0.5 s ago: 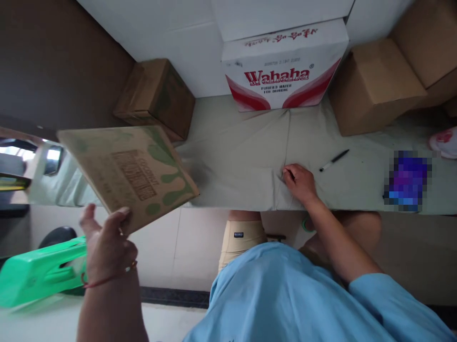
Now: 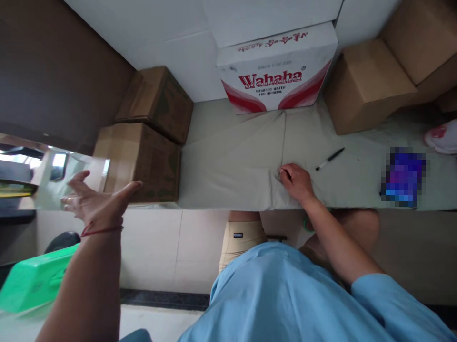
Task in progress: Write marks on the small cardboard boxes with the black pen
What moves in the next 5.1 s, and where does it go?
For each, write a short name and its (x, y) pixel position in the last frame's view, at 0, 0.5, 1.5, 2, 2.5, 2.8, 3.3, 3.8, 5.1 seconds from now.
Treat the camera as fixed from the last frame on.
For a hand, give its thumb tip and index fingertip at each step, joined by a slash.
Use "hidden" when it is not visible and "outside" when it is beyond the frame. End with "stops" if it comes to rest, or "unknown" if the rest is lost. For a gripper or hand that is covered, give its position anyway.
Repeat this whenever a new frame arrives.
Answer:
small cardboard box with torn corner: (366, 85) (366, 85) (366, 85) (372, 114) (271, 182) (275, 177) (265, 177) (269, 166) (277, 132)
right hand: (282, 171)/(278, 173) (282, 171)/(278, 173) (350, 109)/(423, 81) (432, 116)/(436, 104) (305, 162)/(299, 165) (317, 157)/(318, 154) (258, 176)/(248, 167) (279, 192)/(271, 158) (282, 134)/(282, 114)

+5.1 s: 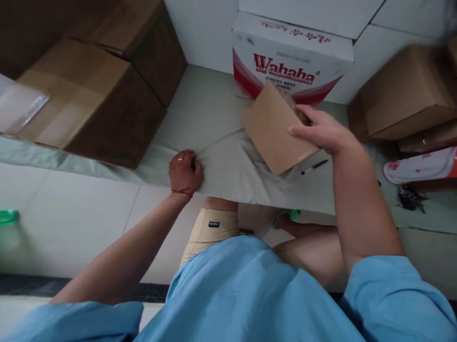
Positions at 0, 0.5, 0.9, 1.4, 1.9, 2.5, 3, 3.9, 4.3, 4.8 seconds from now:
small cardboard box with torn corner: (280, 128) (287, 135) (280, 138) (299, 172) (289, 199) (271, 191) (276, 201) (268, 194) stops
black pen: (314, 167) (314, 167) (314, 167) (314, 167) (314, 167) (314, 167) (314, 167) (316, 161) (339, 124) (262, 162)
left hand: (198, 163)/(199, 157) (198, 164)/(200, 157) (257, 155)/(259, 148) (247, 192)/(257, 178) (245, 182)/(248, 189) (250, 192)/(245, 180) (264, 172)/(285, 174) (259, 228)/(256, 199) (250, 221)/(258, 202) (252, 216)/(259, 198)
right hand: (286, 132)/(288, 112) (306, 134)/(302, 137) (304, 147)/(300, 150) (304, 197)/(309, 189) (335, 201)/(312, 187) (293, 196)/(308, 166) (299, 216)/(308, 203) (323, 166)/(323, 162) (320, 133)/(328, 142) (253, 157)/(254, 159)

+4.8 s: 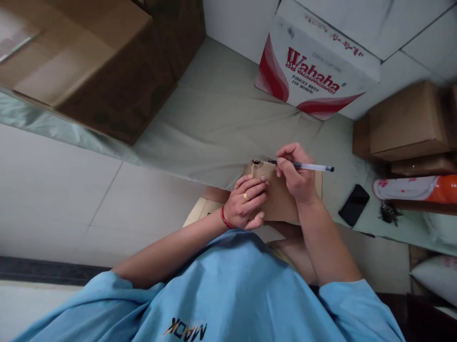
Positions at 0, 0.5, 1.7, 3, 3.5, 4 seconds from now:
small cardboard box with torn corner: (283, 195) (285, 198) (286, 194) (287, 194) (288, 195) (297, 194)
black pen: (301, 166) (288, 163) (337, 168) (329, 173) stops
black smartphone: (353, 205) (353, 205) (353, 205) hidden (294, 195) (278, 193)
right hand: (278, 157)/(278, 159) (267, 163)/(267, 169) (334, 166)/(331, 162) unknown

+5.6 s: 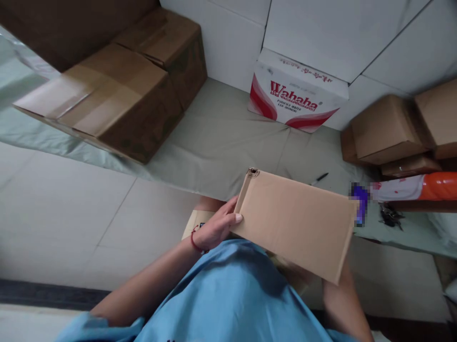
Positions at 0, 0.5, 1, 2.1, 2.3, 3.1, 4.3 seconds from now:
small cardboard box with torn corner: (294, 223) (251, 172) (235, 177) (211, 79) (210, 78) (205, 74) (205, 74)
left hand: (243, 218)/(255, 200) (228, 172)/(219, 158) (213, 198)/(216, 190) (194, 79)/(190, 81) (193, 89)/(209, 102) (240, 143)/(238, 136) (235, 144)/(236, 136)

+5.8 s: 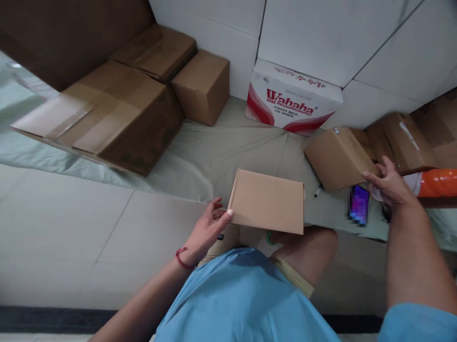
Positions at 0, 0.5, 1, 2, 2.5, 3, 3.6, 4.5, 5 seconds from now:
small cardboard box with torn corner: (268, 202) (267, 202) (267, 202) (203, 181) (167, 169) (240, 193) (266, 204) (262, 212) (239, 155)
medium plain cardboard box: (341, 159) (354, 154) (387, 143) (404, 189) stops
right hand: (354, 172)/(376, 158) (358, 171)/(384, 155) (384, 153)/(424, 149) (340, 208)/(343, 206) (336, 216)/(334, 215) (324, 221)/(321, 221) (327, 217)/(323, 217) (342, 220)/(339, 220) (340, 209)/(369, 219)

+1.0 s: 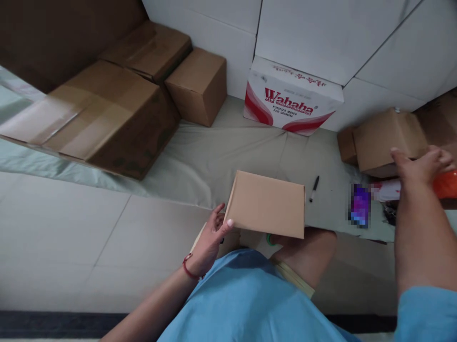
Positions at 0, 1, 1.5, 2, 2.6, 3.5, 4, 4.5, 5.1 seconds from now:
small cardboard box with torn corner: (266, 205) (200, 184) (162, 172) (238, 197) (264, 210) (261, 217) (236, 158) (265, 159) (268, 159)
medium plain cardboard box: (389, 143) (407, 191) stops
right hand: (386, 153)/(427, 149) (341, 210)/(344, 207) (337, 218)/(334, 217) (325, 223)/(321, 223) (327, 219)/(324, 219) (343, 223)/(340, 222) (341, 210)/(370, 221) unknown

